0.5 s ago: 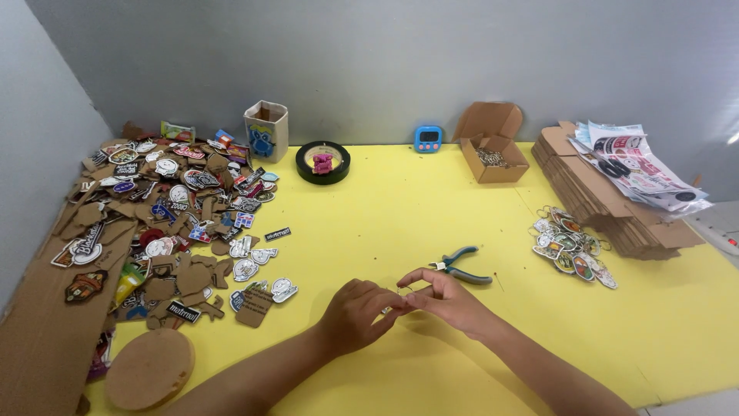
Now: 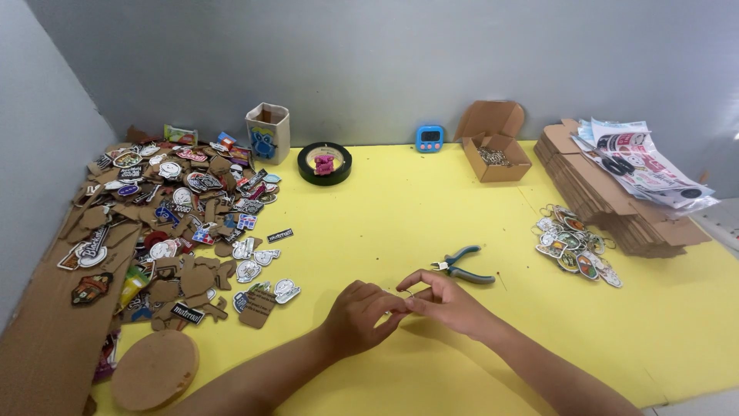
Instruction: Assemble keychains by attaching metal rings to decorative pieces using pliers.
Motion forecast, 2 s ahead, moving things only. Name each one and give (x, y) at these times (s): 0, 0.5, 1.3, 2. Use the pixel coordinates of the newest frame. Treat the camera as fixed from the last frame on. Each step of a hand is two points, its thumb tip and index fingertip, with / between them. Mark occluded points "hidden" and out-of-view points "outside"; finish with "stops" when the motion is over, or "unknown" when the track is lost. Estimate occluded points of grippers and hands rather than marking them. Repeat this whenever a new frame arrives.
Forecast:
teal-handled pliers: (461, 267) (455, 268) (421, 301) (425, 299)
small decorative keychain piece with metal ring: (391, 311) (378, 301) (382, 306) (385, 306)
left hand: (402, 307)/(400, 309) (390, 300)/(387, 290) (386, 290)/(379, 277) (390, 292)/(381, 278)
right hand: (405, 301)/(400, 292) (449, 286)/(448, 252) (412, 320)/(415, 292) (409, 314)/(423, 288)

